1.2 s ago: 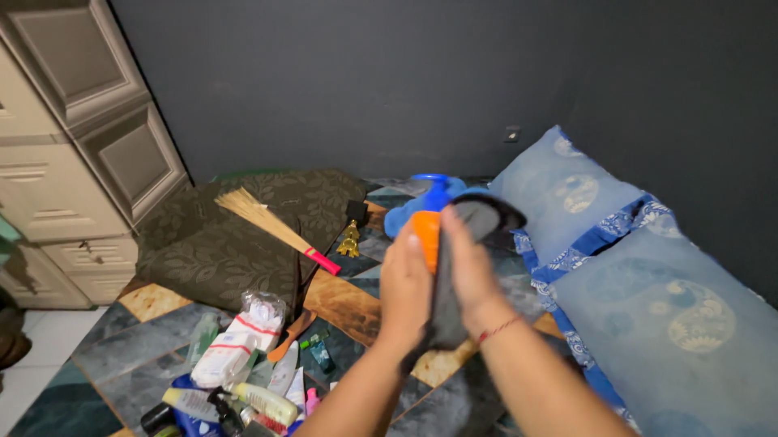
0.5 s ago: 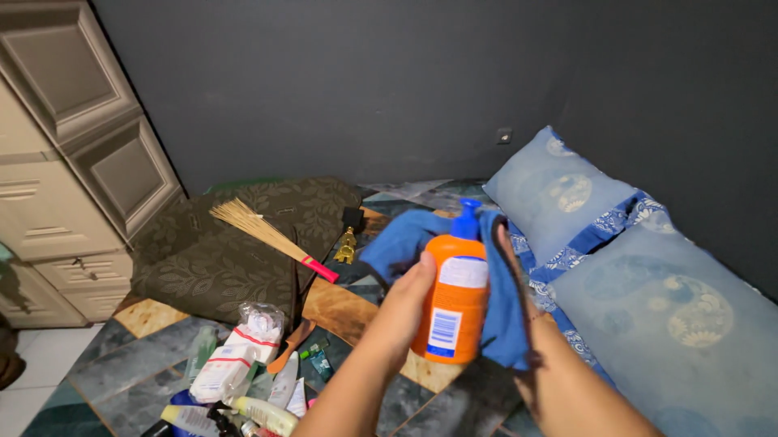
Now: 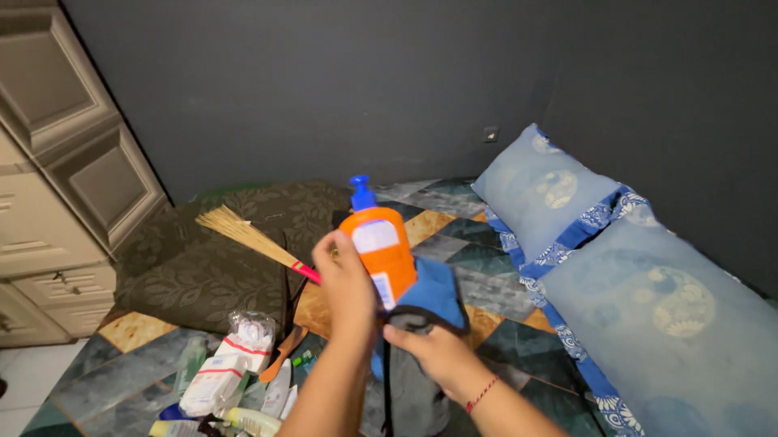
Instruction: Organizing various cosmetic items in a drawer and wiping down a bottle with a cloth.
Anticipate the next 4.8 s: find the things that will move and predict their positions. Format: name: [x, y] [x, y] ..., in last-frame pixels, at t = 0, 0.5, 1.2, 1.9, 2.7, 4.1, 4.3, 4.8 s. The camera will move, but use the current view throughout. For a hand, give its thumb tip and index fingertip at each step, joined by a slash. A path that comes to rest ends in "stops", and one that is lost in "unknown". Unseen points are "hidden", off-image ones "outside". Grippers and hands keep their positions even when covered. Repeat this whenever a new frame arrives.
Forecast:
orange pump bottle with blue top: [379, 252] [421, 309] [401, 218] [418, 268] [384, 251] [414, 299] [359, 255] [412, 306]
blue and grey cloth: [423, 318] [456, 309] [423, 261] [454, 300] [423, 294] [439, 265] [401, 279] [445, 283]
left hand: [329, 237]/[342, 239] [405, 259]/[435, 284] [390, 245]/[405, 230] [393, 263]/[426, 267] [375, 258]/[378, 253] [407, 273]/[434, 278] [357, 259]/[369, 256] [389, 284]/[420, 287]
right hand: [390, 331]/[382, 325] [466, 245]/[432, 253] [414, 238]/[406, 244] [440, 262]/[425, 259] [393, 324]/[395, 289] [424, 220]/[413, 237] [386, 279]/[379, 273] [418, 293]/[418, 270]

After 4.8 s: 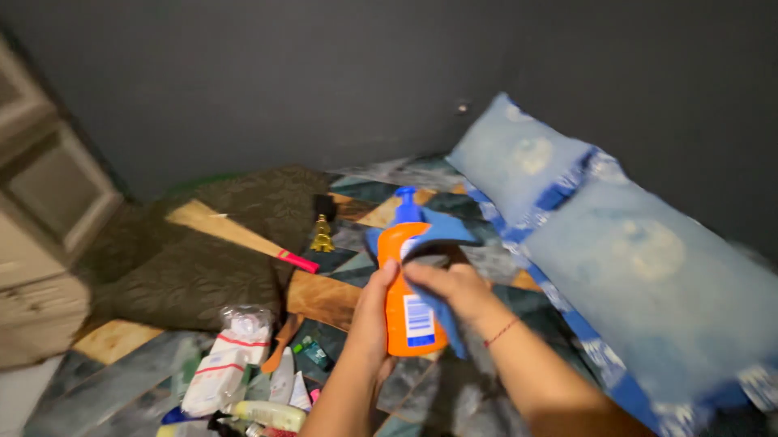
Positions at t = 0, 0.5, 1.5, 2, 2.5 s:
orange pump bottle with blue top: [410, 282] [514, 330] hidden hidden hidden
blue and grey cloth: [438, 255] [507, 429] hidden hidden hidden
left hand: [385, 263]/[414, 263] [478, 290]/[479, 295] unknown
right hand: [415, 268]/[409, 248] [513, 370]/[501, 338] unknown

